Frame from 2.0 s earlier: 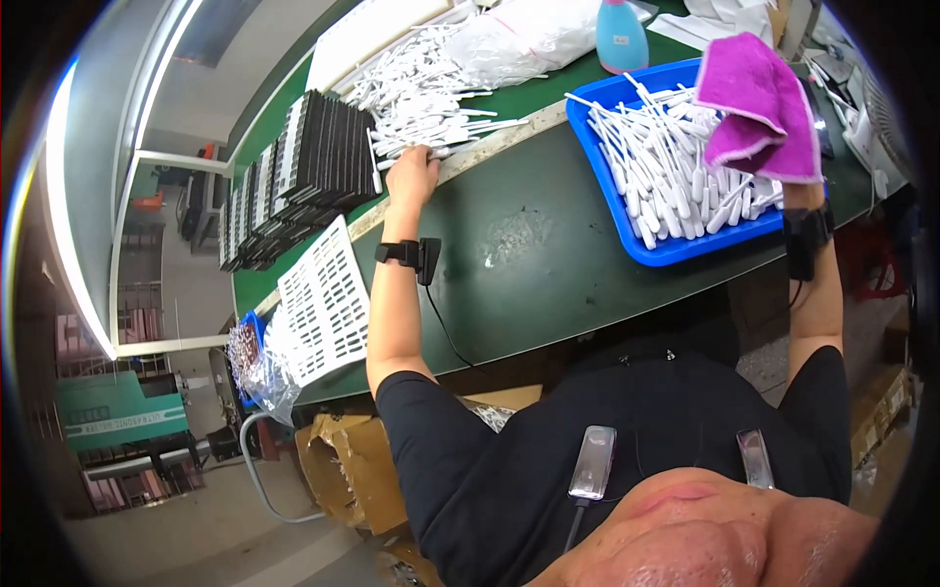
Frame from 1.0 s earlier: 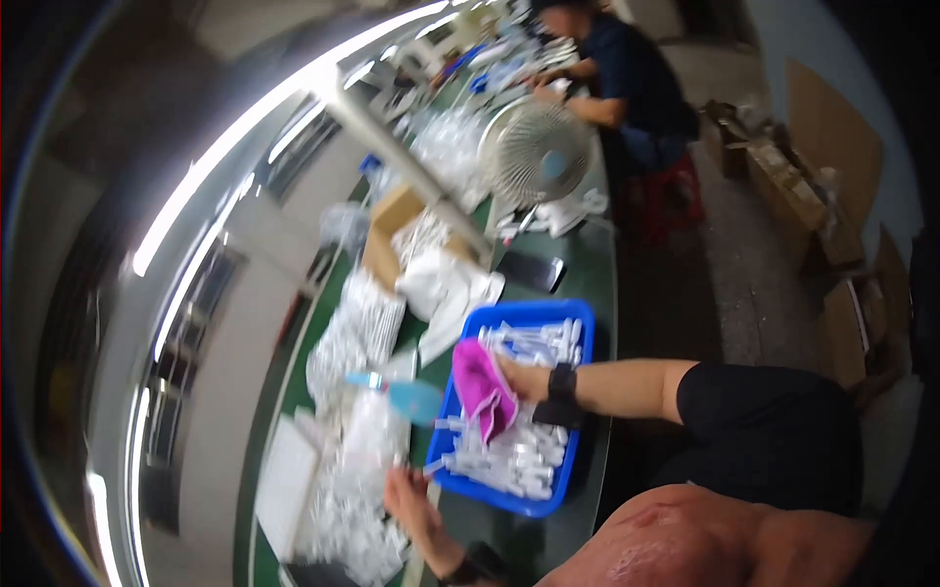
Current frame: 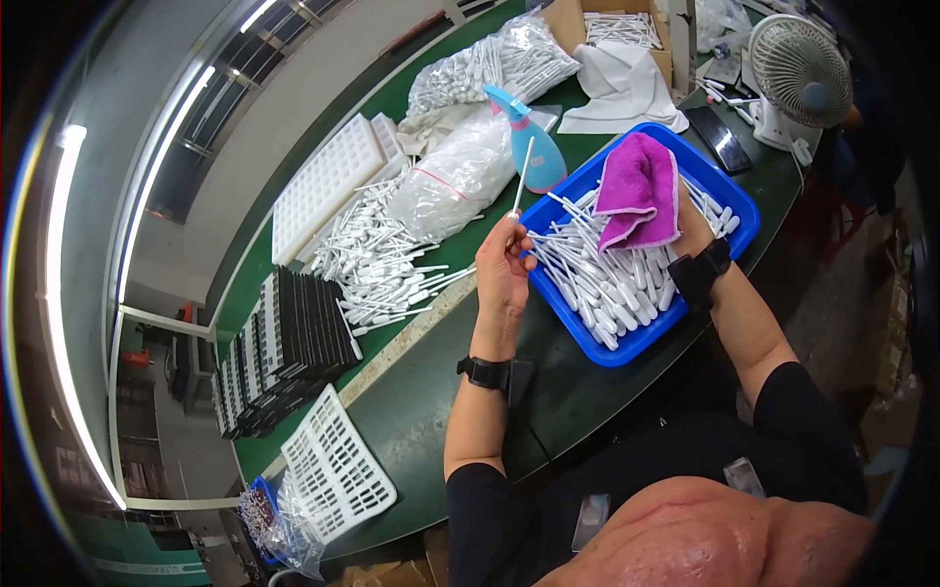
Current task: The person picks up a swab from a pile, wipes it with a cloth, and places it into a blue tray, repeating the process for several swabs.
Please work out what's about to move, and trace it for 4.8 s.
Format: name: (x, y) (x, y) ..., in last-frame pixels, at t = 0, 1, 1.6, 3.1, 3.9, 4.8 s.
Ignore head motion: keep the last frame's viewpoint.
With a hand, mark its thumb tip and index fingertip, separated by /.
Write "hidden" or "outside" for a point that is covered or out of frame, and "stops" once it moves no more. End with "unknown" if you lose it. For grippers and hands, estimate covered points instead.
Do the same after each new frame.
purple cloth: (637, 191) (617, 197) (613, 198) (591, 273) (598, 262) (655, 194)
white swab: (521, 182) (619, 252) (603, 237) (541, 226) (547, 228) hidden
left hand: (508, 219)/(517, 213) (625, 266)/(626, 279) (611, 257)/(611, 267) (555, 233)/(562, 235) (507, 213)/(533, 222) (421, 289)/(420, 285)
right hand: (652, 151)/(622, 155) (613, 171)/(597, 179) (601, 166)/(583, 174) (576, 238)/(559, 246) (585, 252)/(580, 247) (661, 149)/(661, 168)

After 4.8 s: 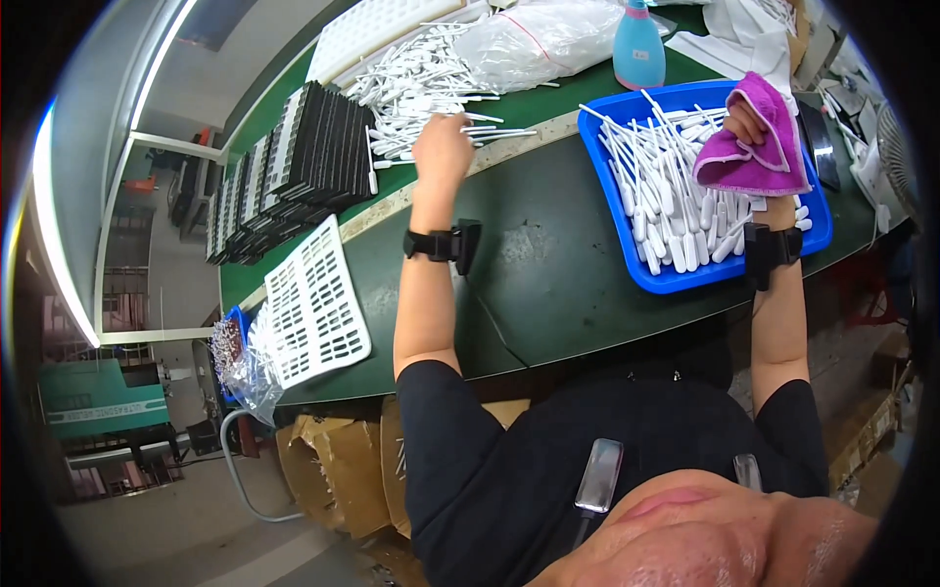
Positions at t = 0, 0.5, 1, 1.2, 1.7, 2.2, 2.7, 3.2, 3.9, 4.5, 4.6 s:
purple cloth: (755, 144) (773, 122) (736, 127) (731, 125) (697, 132) (675, 120) (650, 149) (637, 175) (737, 115) (733, 124) (730, 124)
white swab: (470, 117) (491, 49) (561, 61) (568, 51) (591, 52) (615, 54) (638, 57) (579, 108) (601, 90) hidden hidden
left hand: (466, 132)/(466, 128) (499, 87)/(507, 83) (553, 86)/(567, 84) (563, 87)/(577, 85) (683, 170)/(686, 187) (660, 172)/(653, 156) (598, 117)/(593, 129) (534, 71)/(559, 90) (567, 82)/(587, 93) (374, 179)/(373, 183) (375, 172)/(374, 176)
right hand: (778, 109)/(770, 125) (778, 90)/(770, 93) (733, 106)/(713, 84) (747, 96)/(729, 77) (701, 88)/(682, 98) (700, 78)/(661, 85) (642, 99)/(625, 115) (620, 120)/(596, 144) (724, 108)/(707, 88) (741, 82)/(737, 100) (738, 87)/(735, 105)

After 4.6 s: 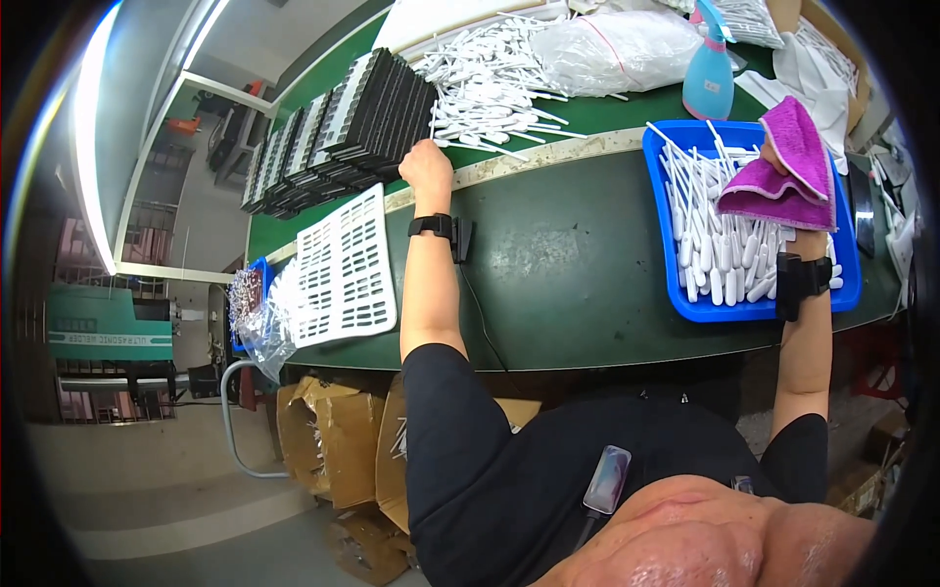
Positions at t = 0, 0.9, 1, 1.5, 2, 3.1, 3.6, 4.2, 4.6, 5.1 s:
purple cloth: (784, 170) (759, 163) (755, 166) (784, 169) (784, 167) (742, 167) (704, 181) (692, 212) (700, 179) (804, 161)
white swab: (432, 129) (675, 57) (705, 80) (720, 116) (707, 98) hidden hidden (683, 120) (713, 135) (724, 240)
left hand: (429, 149)/(427, 153) (628, 93)/(646, 95) (648, 103)/(662, 106) (660, 126)/(671, 126) (660, 121)/(669, 118) (727, 207)/(704, 203) (697, 138)/(692, 144) (639, 86)/(647, 103) (624, 81)/(633, 90) (698, 139)/(697, 133)
right hand: (798, 137)/(792, 153) (748, 139)/(752, 108) (767, 134)/(770, 114) (804, 131)/(797, 118) (796, 139)/(791, 110) (755, 131)/(735, 123) (717, 128)/(691, 138) (688, 152)/(665, 164) (700, 142)/(670, 135) (779, 155)/(780, 129)

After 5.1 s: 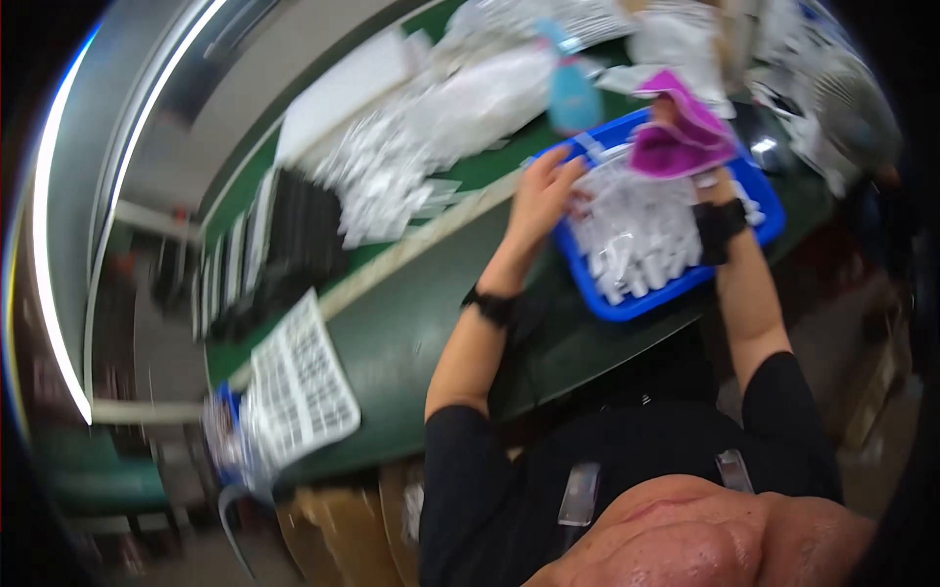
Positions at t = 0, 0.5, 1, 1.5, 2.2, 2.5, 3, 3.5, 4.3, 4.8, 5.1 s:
purple cloth: (683, 131) (668, 140) (670, 147) (602, 158) (658, 149) (600, 150) (584, 160) (578, 175) (609, 155) (592, 206) (585, 209)
white swab: (616, 242) (646, 298) stops
white swab: hidden (370, 245) (379, 229) (567, 152) (635, 201) (628, 179) (612, 138) (594, 98) (568, 125) (550, 146) (532, 152)
left hand: (572, 163)/(572, 156) (366, 257)/(367, 254) (367, 243)/(368, 234) (564, 155)/(578, 165) (631, 206)/(643, 208) (609, 176)/(615, 169) (595, 185)/(593, 177) (598, 192)/(592, 177) (605, 193)/(604, 191) (539, 141)/(552, 159) (512, 132)/(530, 140)
right hand: (659, 137)/(651, 113) (674, 171)/(677, 139) (657, 139)/(644, 125) (591, 159)/(585, 138) (647, 131)/(635, 134) (603, 125)/(586, 133) (602, 121)/(582, 128) (589, 131)/(569, 142) (612, 121)/(591, 125) (575, 156)/(560, 179) (566, 162)/(557, 191)

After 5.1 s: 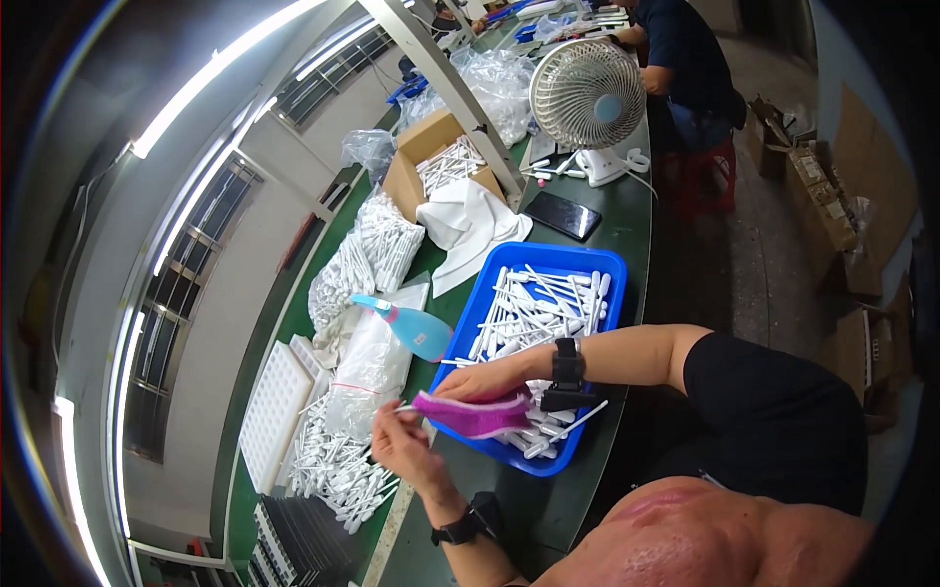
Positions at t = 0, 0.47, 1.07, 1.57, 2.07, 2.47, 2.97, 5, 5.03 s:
purple cloth: (473, 415) (480, 405) (494, 295) (493, 306) (494, 304) (484, 308) (473, 313) (442, 411) (441, 412)
white swab: (407, 409) (389, 422) hidden hidden hidden hidden hidden hidden hidden
white swab: hidden hidden hidden (357, 510) (378, 403) (402, 383) (446, 360) (407, 366) (405, 369)
left hand: (383, 408)/(400, 401) (344, 437)/(358, 427) (401, 452)/(398, 446) (366, 515)/(359, 508) (389, 429)/(400, 418) (410, 413)/(423, 406) (445, 400)/(459, 395) stops
right hand: (433, 399)/(447, 418) (443, 382)/(449, 406) (472, 268)/(479, 280) (469, 290)/(481, 302) (478, 289)/(478, 307) (495, 288)/(469, 284) (455, 334)/(436, 307) (434, 388)/(428, 404) (432, 391)/(428, 405)

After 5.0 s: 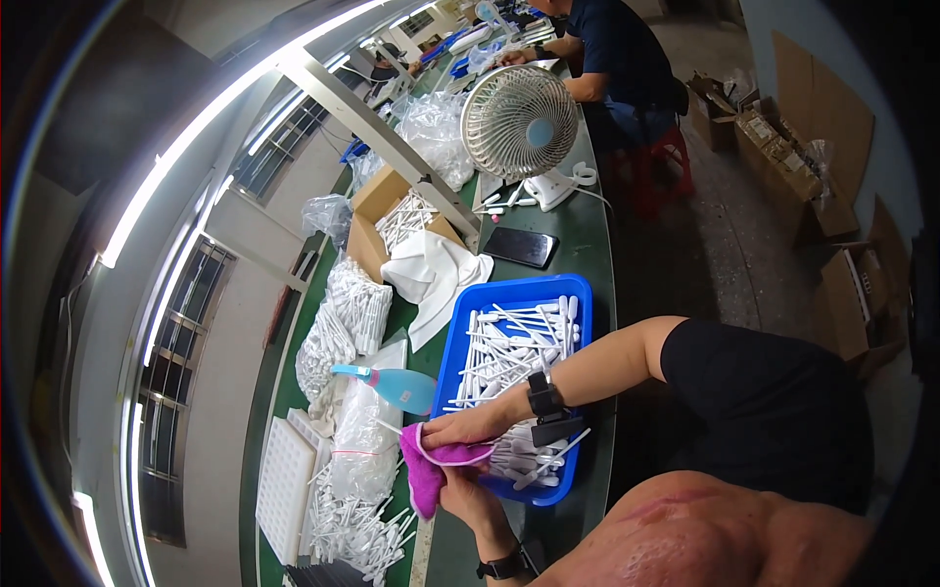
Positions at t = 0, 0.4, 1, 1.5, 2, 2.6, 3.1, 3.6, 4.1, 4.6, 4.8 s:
purple cloth: (435, 462) (465, 445) (467, 445) (472, 339) (472, 349) (480, 342) (480, 351) (435, 398) (447, 413) (440, 454) (452, 435)
white swab: (392, 427) (385, 460) (391, 483) hidden hidden hidden hidden hidden hidden hidden hidden
white swab: hidden hidden hidden hidden (382, 567) (366, 516) (372, 460) (427, 418) (445, 459) hidden hidden
left hand: (438, 454)/(452, 448) (395, 474)/(406, 470) (366, 496)/(376, 489) (433, 475)/(427, 467) (383, 576)/(379, 573) (381, 532)/(388, 526) (390, 481)/(394, 468) (441, 446)/(453, 436) (465, 449)/(477, 446) (450, 455)/(451, 453) (413, 467)/(421, 460)
right hand: (421, 444)/(421, 457) (429, 443)/(424, 459) (426, 418)/(424, 437) (451, 334)/(451, 341) (455, 342)/(456, 350) (460, 353)/(451, 349) (449, 355)/(432, 340) (431, 411)/(410, 410) (430, 415)/(427, 420) (415, 431)/(415, 443) (413, 409)/(412, 428)

